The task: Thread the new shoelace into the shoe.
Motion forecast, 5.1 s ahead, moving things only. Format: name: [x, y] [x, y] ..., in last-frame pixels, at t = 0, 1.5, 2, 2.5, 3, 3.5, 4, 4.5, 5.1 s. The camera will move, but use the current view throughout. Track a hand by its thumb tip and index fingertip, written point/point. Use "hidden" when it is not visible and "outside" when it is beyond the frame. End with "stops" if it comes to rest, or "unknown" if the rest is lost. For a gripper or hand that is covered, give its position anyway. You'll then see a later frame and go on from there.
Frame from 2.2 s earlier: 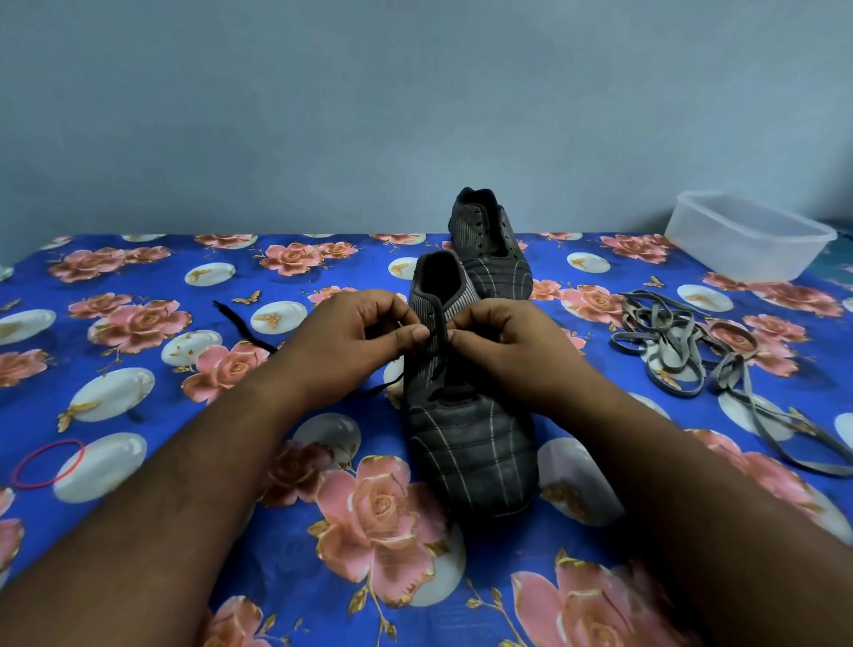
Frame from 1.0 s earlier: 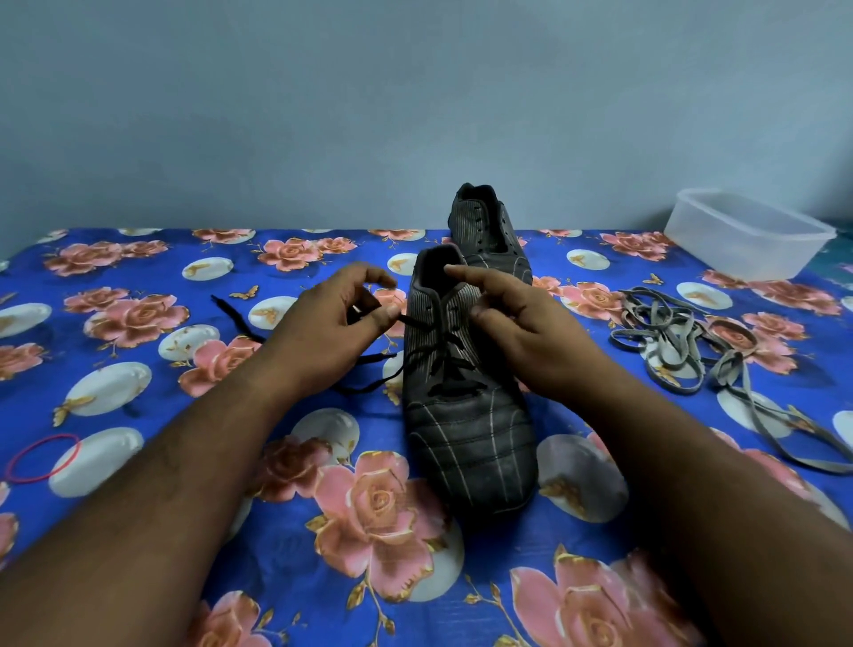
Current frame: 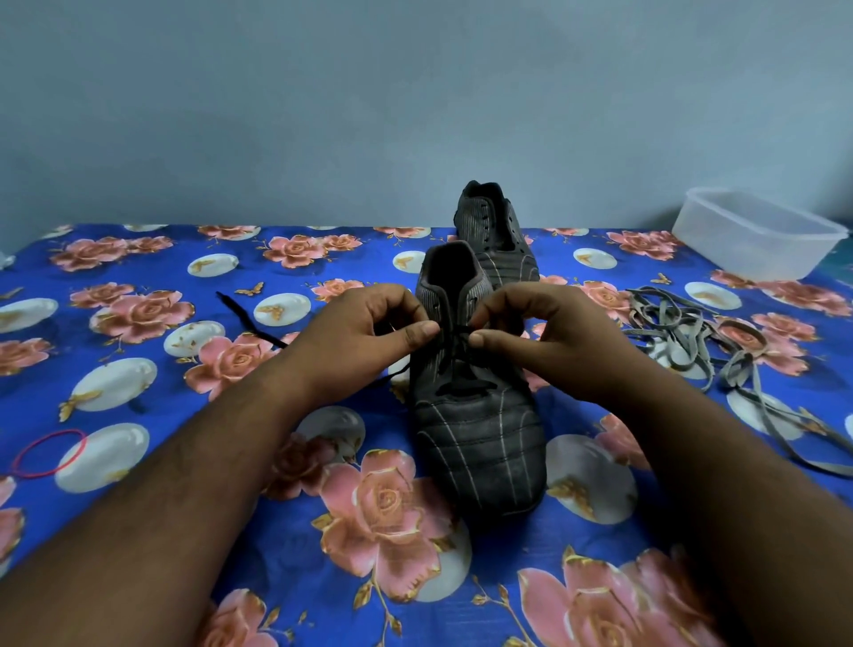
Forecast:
black shoelace: [453, 356] [435, 359] [428, 355] [446, 355] [449, 360] [449, 360] [425, 345] [426, 331] [480, 307]
left hand: [433, 328]/[423, 335] [421, 328]/[421, 335] [417, 322]/[413, 323] [417, 325]/[413, 336] [431, 306]/[437, 269] [427, 312]/[440, 289] [414, 287]/[382, 334] [433, 326]/[423, 333] [475, 337]/[466, 335]
right hand: [471, 337]/[477, 332] [452, 328]/[442, 345] [450, 332]/[454, 334] [471, 303]/[446, 286] [463, 324]/[464, 284] [476, 337]/[469, 285] [489, 300]/[477, 271] [427, 346]/[430, 326] [547, 232]/[534, 249]

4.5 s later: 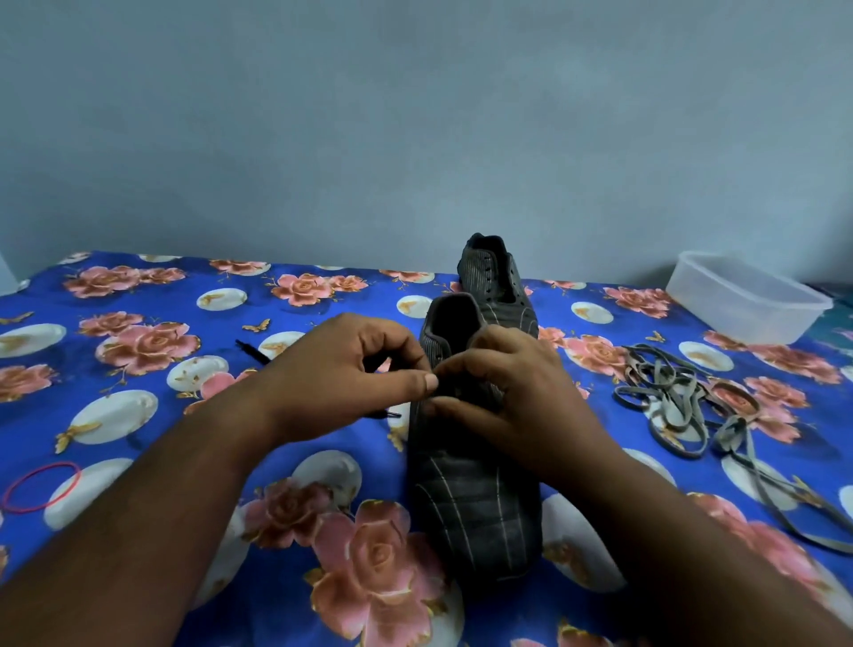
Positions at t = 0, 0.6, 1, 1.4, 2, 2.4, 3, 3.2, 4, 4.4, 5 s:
black shoelace: [429, 383] [483, 363] [507, 367] [512, 378] [488, 353] [479, 356] [479, 384] [477, 383] [471, 393] stops
left hand: [437, 380]/[427, 386] [476, 391]/[467, 388] [481, 396]/[462, 396] [478, 364]/[451, 411] [496, 373]/[502, 343] [470, 357]/[471, 365] [482, 354]/[489, 336] [474, 354]/[482, 344] [459, 354]/[456, 352] [468, 364]/[471, 359] [477, 367]/[480, 366]
right hand: [429, 398]/[432, 377] [549, 298]/[536, 312] [644, 287]/[631, 298] [645, 307]/[646, 315] [491, 348]/[499, 348] [527, 324]/[529, 329] [490, 351]/[488, 347] [489, 347]/[482, 345] [499, 345]/[481, 337] [502, 344]/[483, 338] [494, 362]/[475, 336]

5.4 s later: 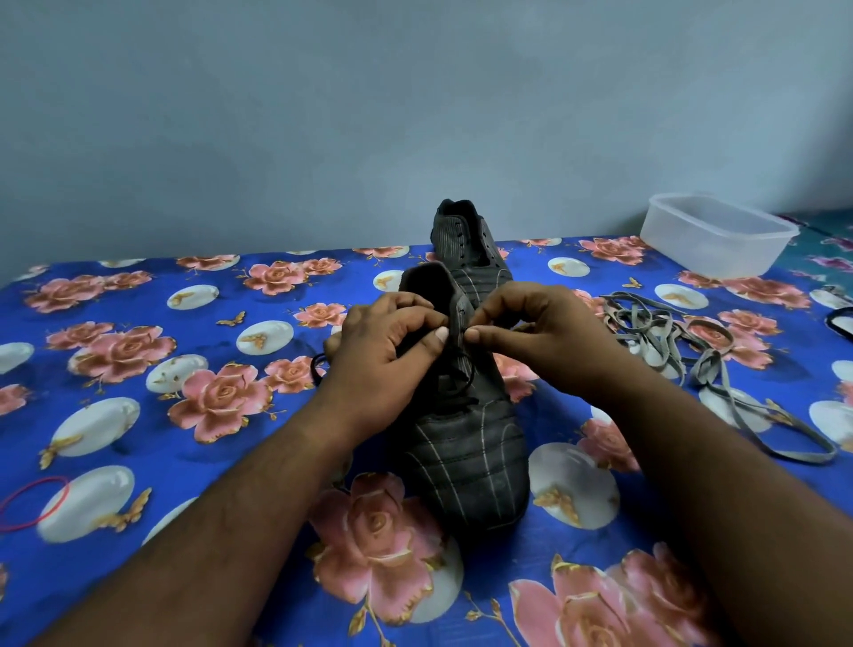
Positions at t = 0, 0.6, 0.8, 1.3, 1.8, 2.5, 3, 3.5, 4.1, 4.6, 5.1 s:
black striped shoe: [456, 402] [455, 403] [455, 402] [455, 402] [455, 402] [455, 402] [455, 402] [455, 402] [455, 401] [474, 413] [474, 414]
black shoelace: [453, 365] [457, 341] [457, 337] [451, 346] [448, 347] [445, 348] [448, 350] [445, 359] [450, 354] [445, 364] [445, 365]
left hand: [448, 329]/[455, 330] [396, 325]/[410, 305] [396, 329]/[398, 330] [410, 340]/[400, 360] [391, 332]/[376, 363] [389, 345]/[383, 360] [396, 356]/[387, 366] [392, 318]/[406, 291] [409, 328]/[422, 301] [429, 339]/[432, 322] [429, 351]/[432, 322]
right hand: [468, 337]/[475, 333] [572, 259]/[570, 257] [630, 255]/[627, 257] [487, 326]/[493, 322] [538, 299]/[542, 298] [497, 318]/[500, 312] [514, 306]/[518, 302] [562, 298]/[564, 303] [544, 309]/[546, 317] [452, 327]/[453, 326] [448, 338]/[441, 340]

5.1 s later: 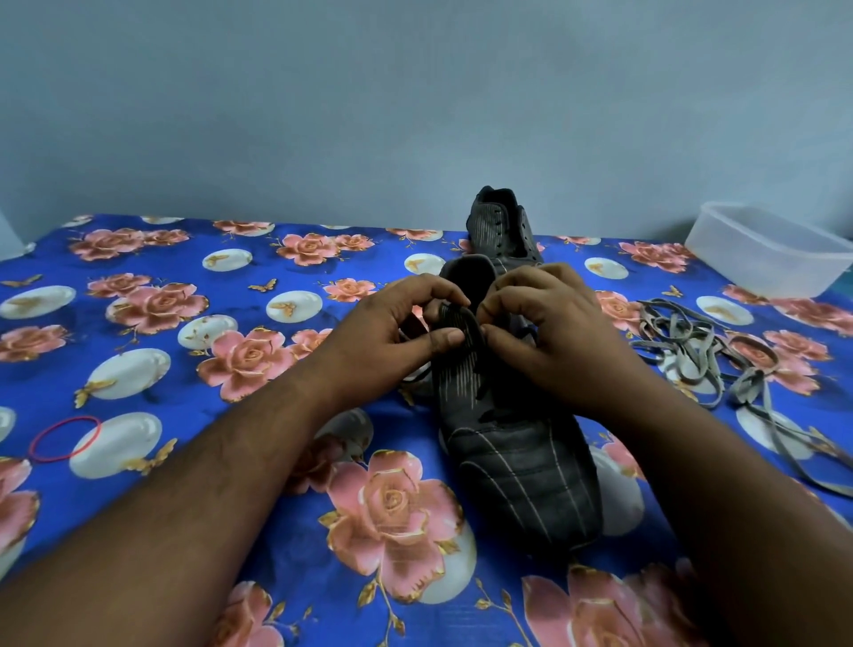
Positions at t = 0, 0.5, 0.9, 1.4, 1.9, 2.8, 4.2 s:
black shoelace: [480, 351] [483, 352] [485, 357] [446, 348] [483, 361] stops
left hand: [461, 336]/[466, 307] [460, 333]/[457, 316] [451, 325]/[447, 327] [376, 290]/[377, 306] [457, 335]/[445, 340] [456, 304]/[442, 328] [454, 321]/[453, 336]
right hand: [483, 324]/[474, 326] [478, 330]/[476, 327] [505, 298]/[483, 290] [509, 310]/[489, 297] [504, 312]/[485, 300] [507, 310]/[489, 299] [482, 327]/[468, 319]

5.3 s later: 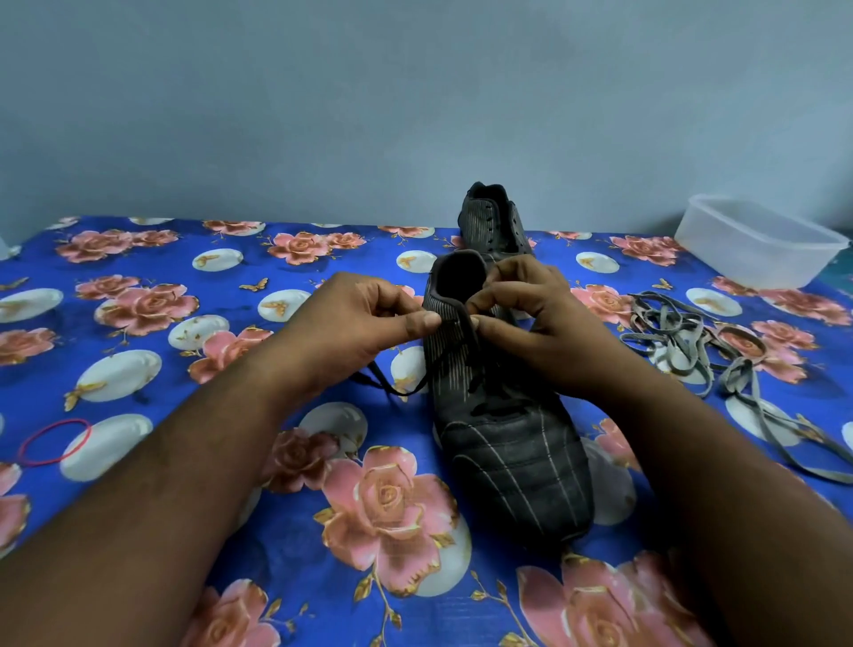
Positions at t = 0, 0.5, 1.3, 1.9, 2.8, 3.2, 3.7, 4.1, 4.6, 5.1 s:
black shoelace: [469, 358] [475, 355] [445, 348] [430, 348] [450, 334] [467, 319] [520, 303] [501, 331] [496, 326] [490, 314]
left hand: [437, 323]/[429, 332] [462, 318]/[440, 332] [381, 318]/[383, 327] [315, 276]/[322, 282] [445, 345]/[425, 357] [463, 309]/[470, 322] [481, 334]/[477, 342] [486, 322]/[487, 332] [466, 312]/[466, 321] [464, 293]/[459, 331]
right hand: [471, 319]/[461, 314] [471, 317]/[461, 314] [499, 334]/[476, 303] [495, 329]/[475, 303] [461, 363]/[461, 320] [476, 313]/[474, 309] [625, 210]/[612, 230] [533, 274]/[523, 259] [539, 293]/[533, 314] [558, 264]/[552, 288]

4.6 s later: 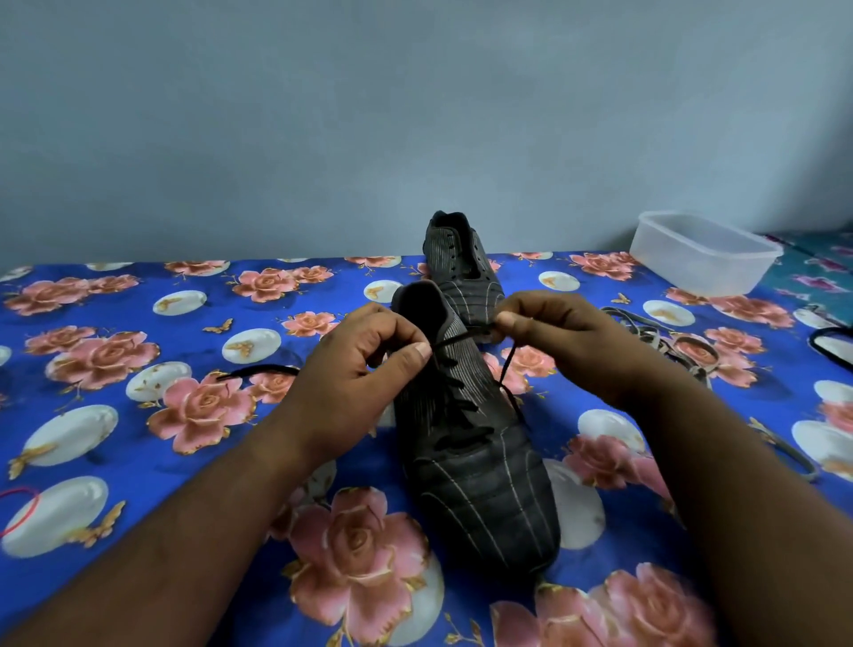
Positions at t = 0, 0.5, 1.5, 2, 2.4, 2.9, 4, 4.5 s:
black shoelace: [456, 358] [449, 346] [435, 338] [444, 361] [439, 360] [444, 354] [450, 375] [448, 380]
left hand: [424, 347]/[426, 354] [419, 330]/[419, 366] [379, 302]/[381, 317] [439, 337]/[439, 341] [418, 323]/[418, 316] [442, 336]/[439, 318] [437, 335]/[439, 334] [429, 332]/[433, 339]
right hand: [495, 322]/[492, 342] [512, 292]/[509, 315] [478, 309]/[482, 334] [453, 341]/[457, 347] [453, 340]/[454, 339] [456, 336]/[453, 334] [464, 321]/[448, 310] [467, 326]/[448, 322]

